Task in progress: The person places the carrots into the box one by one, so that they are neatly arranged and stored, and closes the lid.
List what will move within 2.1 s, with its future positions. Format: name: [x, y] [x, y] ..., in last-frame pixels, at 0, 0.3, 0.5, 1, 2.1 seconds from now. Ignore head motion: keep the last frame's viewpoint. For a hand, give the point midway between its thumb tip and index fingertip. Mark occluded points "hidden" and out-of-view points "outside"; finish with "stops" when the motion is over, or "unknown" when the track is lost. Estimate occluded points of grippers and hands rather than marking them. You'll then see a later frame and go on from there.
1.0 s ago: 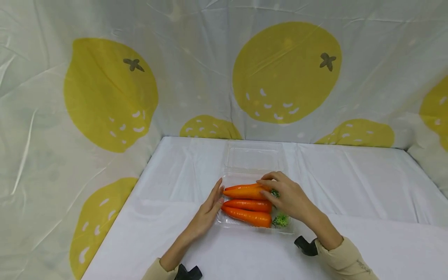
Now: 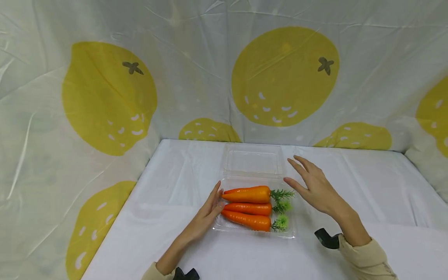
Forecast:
left hand: [217, 194] [212, 189] [208, 183] [206, 178] [215, 158]
right hand: [282, 171] [291, 166] [294, 165] [297, 165] [283, 162]

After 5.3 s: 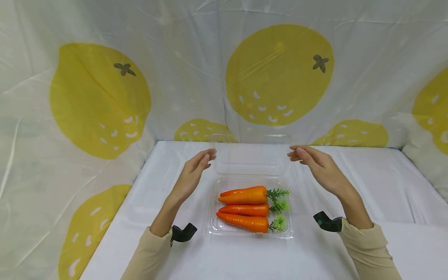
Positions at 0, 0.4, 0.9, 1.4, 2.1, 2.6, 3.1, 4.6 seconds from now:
orange carrot with dark green leaves: [248, 195] [248, 195] [248, 195] [249, 191] [251, 183] stops
clear plastic box with hinged lid: [250, 187] [251, 192] [250, 201] [253, 198] [253, 190] stops
left hand: [208, 154] [204, 159] [206, 171] [209, 184] [212, 191] [213, 195] [213, 198] [211, 206]
right hand: [289, 151] [292, 160] [286, 173] [285, 185] [284, 195] [282, 197] [282, 199] [286, 205]

